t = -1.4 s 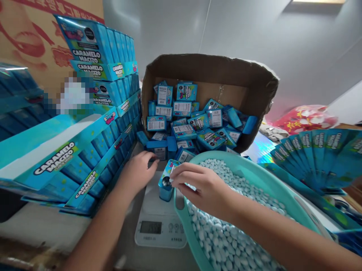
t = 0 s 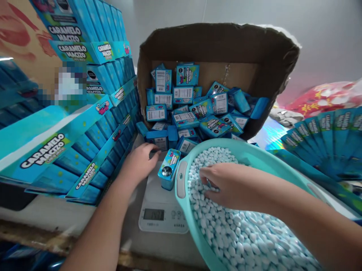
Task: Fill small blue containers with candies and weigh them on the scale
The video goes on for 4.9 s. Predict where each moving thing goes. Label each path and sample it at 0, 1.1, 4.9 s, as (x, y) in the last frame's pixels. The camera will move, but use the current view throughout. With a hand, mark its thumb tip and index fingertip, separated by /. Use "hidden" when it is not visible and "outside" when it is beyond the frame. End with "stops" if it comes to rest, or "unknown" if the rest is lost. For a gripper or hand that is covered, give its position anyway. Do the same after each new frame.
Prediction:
right hand: (209, 191)/(210, 186) (211, 191)/(209, 188) (210, 178)/(205, 179)

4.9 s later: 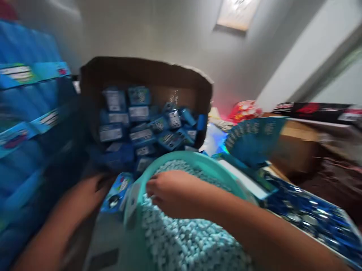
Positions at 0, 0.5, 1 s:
right hand: (158, 201)/(155, 203) (132, 203)/(127, 207) unknown

